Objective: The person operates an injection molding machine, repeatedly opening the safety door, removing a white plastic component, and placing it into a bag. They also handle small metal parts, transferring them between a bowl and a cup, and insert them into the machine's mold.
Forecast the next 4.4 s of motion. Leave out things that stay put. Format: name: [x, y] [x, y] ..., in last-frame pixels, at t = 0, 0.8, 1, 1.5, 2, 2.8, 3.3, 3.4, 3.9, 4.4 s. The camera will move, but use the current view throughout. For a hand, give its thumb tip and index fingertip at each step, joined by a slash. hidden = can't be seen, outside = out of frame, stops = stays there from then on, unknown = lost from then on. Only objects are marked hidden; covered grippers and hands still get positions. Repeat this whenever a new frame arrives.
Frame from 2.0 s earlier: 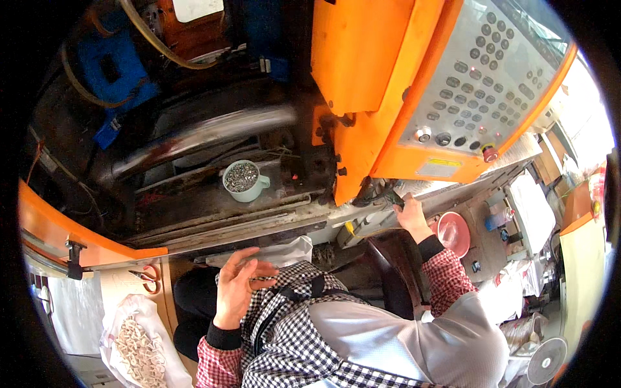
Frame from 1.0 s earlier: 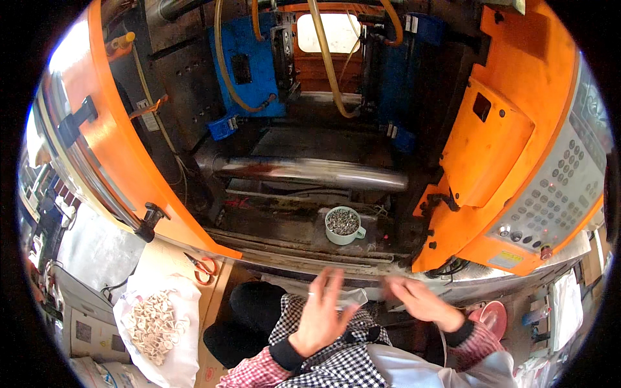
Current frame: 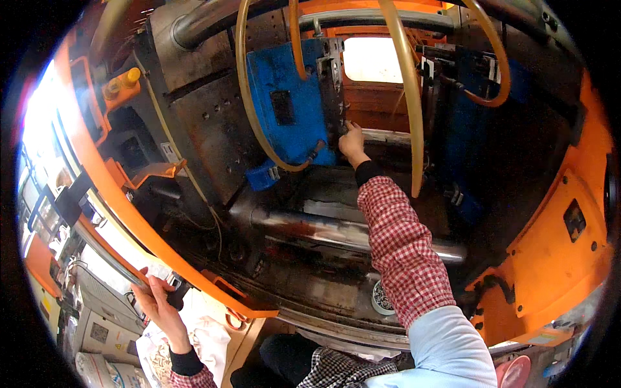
orange sliding safety door: [116, 209] [117, 212] [116, 211] [111, 212] [122, 202] [257, 259] [311, 345] [321, 329] [272, 315] [187, 320]
left hand: [151, 272]/[148, 259] [152, 271]/[150, 271] [153, 270]/[147, 269] [155, 272]/[150, 272] [155, 269]/[160, 274] [325, 362]/[319, 356] [502, 387]/[505, 367] [516, 384]/[522, 363] unknown
right hand: [363, 125]/[365, 111] [351, 115]/[348, 97] [351, 103]/[349, 82] [347, 81]/[346, 61] [324, 91]/[328, 75] outside [321, 384]/[321, 381] [320, 385]/[319, 383] [319, 366]/[314, 366] [203, 359]/[197, 350]

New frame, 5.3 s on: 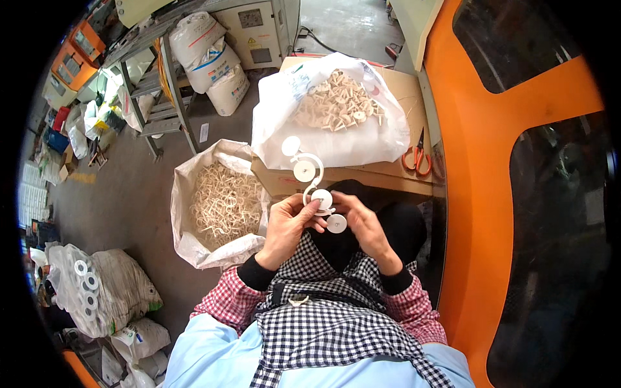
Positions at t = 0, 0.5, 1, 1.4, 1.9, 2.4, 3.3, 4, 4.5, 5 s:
white curved plastic runner: [312, 187] [301, 190] [321, 224] [294, 184] [299, 187] [289, 179] [298, 193] [304, 201] [270, 180] [263, 230]
white plastic disc with stem: [336, 224] [330, 223] [327, 165] hidden hidden hidden hidden hidden hidden hidden
white plastic disc with stem: [321, 200] [312, 203] [306, 202] [301, 202] [315, 216] [345, 119] hidden hidden hidden hidden
white plastic disc with stem: [305, 171] [291, 178] [324, 236] [289, 170] [296, 172] [292, 164] [311, 216] [316, 222] [356, 113] hidden
left hand: [315, 202]/[323, 202] [307, 206]/[312, 207] [302, 217]/[310, 203] [292, 191]/[302, 196] [300, 193]/[306, 204] [289, 181]/[292, 185] [298, 195]/[304, 202] [308, 204]/[314, 207] [274, 183]/[284, 190] [267, 230]/[277, 233]
right hand: [347, 209]/[335, 194] [330, 227]/[328, 211] [333, 157]/[326, 173] [313, 200]/[304, 186] [318, 218]/[314, 213] [337, 128]/[342, 136] [323, 213]/[317, 208] [325, 220]/[329, 221] [350, 109]/[347, 120] [314, 243]/[307, 217]

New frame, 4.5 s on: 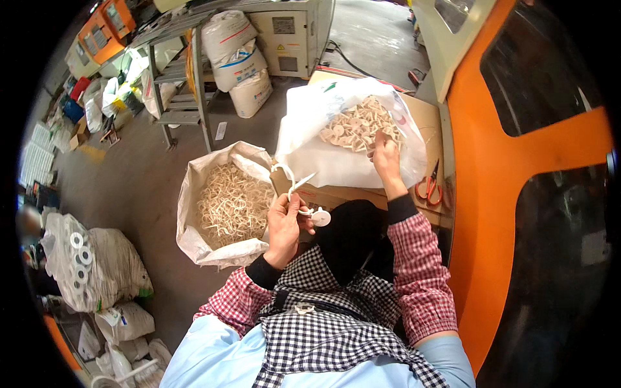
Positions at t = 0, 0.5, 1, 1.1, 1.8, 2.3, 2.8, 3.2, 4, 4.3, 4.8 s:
orange sliding safety door: [529, 213] [529, 213] [529, 213] [529, 213] [529, 213] [529, 213] [529, 213] [529, 213] [574, 265] [569, 196] [555, 152]
white curved plastic runner: [292, 191] [275, 237] [250, 260] [249, 253] [242, 240] hidden hidden hidden hidden hidden hidden
left hand: [295, 194]/[303, 202] [277, 238]/[286, 243] [251, 261]/[251, 259] [252, 250]/[251, 248] [251, 245]/[249, 244] [255, 258]/[250, 256] [318, 231]/[320, 223] outside outside/[478, 387] [507, 306]/[521, 292] [525, 212]/[527, 195]
right hand: [375, 134]/[370, 144] [323, 257]/[321, 232] [335, 256]/[331, 252] [337, 255]/[332, 250] [342, 257]/[336, 253] [343, 257]/[339, 252] [353, 258]/[360, 264] [376, 309]/[383, 298] [387, 348]/[399, 332] [447, 354]/[448, 346] [467, 336]/[475, 332]

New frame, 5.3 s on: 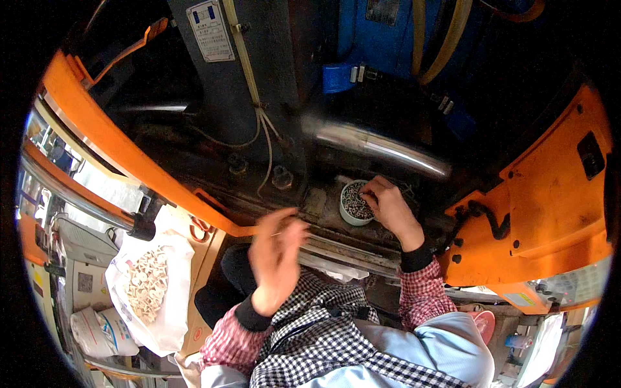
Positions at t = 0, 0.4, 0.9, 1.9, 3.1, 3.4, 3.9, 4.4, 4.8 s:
white molded runner with discs: hidden hidden hidden [414, 4] outside outside [231, 257] [185, 273] [165, 279]
handful of small metal inserts: [362, 194] [342, 209] [327, 226] [268, 280] [245, 289] [249, 288] [211, 314] [191, 323] [269, 234]
left hand: [291, 229]/[288, 215] [325, 190]/[348, 195] [323, 217]/[334, 211] [266, 266]/[272, 268] [239, 274]/[248, 282] [243, 274]/[251, 283] [205, 309]/[219, 315] [186, 316]/[198, 320] [258, 223]/[273, 236]
right hand: [366, 196]/[366, 189] [358, 211]/[345, 199] [355, 200]/[351, 192] [362, 136]/[360, 160] outside/[347, 1] outside [299, 217]/[299, 207] [189, 311]/[186, 305] [276, 236]/[272, 229]

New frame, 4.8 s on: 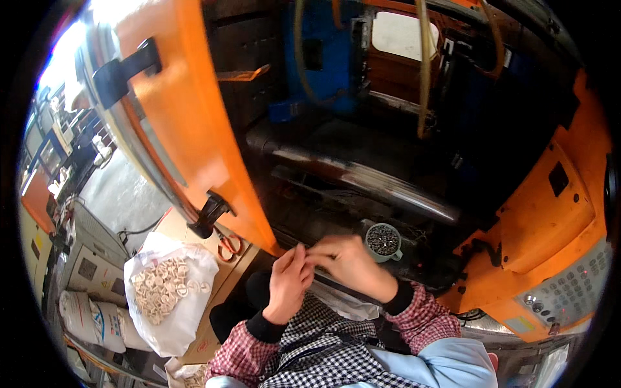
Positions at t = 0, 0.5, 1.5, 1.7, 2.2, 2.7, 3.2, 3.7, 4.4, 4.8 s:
handful of small metal inserts: [305, 256] [322, 246] [322, 228] [307, 215] [310, 213] [322, 236] [317, 235] [312, 223] [309, 211] [318, 221]
left hand: [296, 246]/[307, 259] [321, 238]/[332, 237] [320, 217]/[330, 223] [306, 204]/[316, 214] [306, 200]/[318, 204] [320, 228]/[331, 227] [318, 226]/[328, 230] [307, 212]/[318, 219] [302, 200]/[316, 209] [310, 212]/[322, 224]
right hand: [312, 258]/[309, 251] [368, 84]/[371, 85] [369, 84]/[368, 78] [324, 133]/[324, 132] [333, 131]/[334, 132] [364, 65]/[366, 67] [361, 67]/[365, 67] [345, 93]/[343, 92] [329, 162]/[327, 161] [371, 51]/[375, 54]

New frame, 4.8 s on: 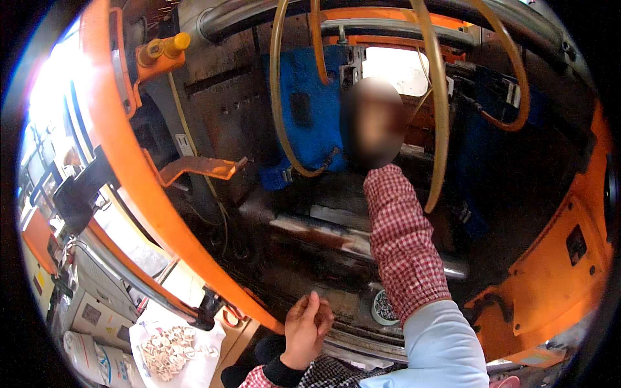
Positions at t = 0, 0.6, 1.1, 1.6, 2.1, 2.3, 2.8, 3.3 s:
handful of small metal inserts: [316, 302] [312, 301] [313, 302] [313, 308] [312, 312] [297, 305] [311, 288] [352, 89]
left hand: [307, 294]/[321, 304] [309, 292]/[321, 301] [309, 294]/[320, 302] [312, 301]/[324, 305] [311, 305]/[318, 311] [294, 297]/[312, 307] [305, 285]/[320, 292] [319, 314]/[330, 310]
right hand: [356, 101]/[360, 104] [348, 96]/[355, 97] [349, 96]/[353, 99] [348, 106]/[349, 102] [352, 111]/[355, 104] [325, 185]/[324, 184] [318, 280]/[314, 275] [356, 86]/[359, 86]

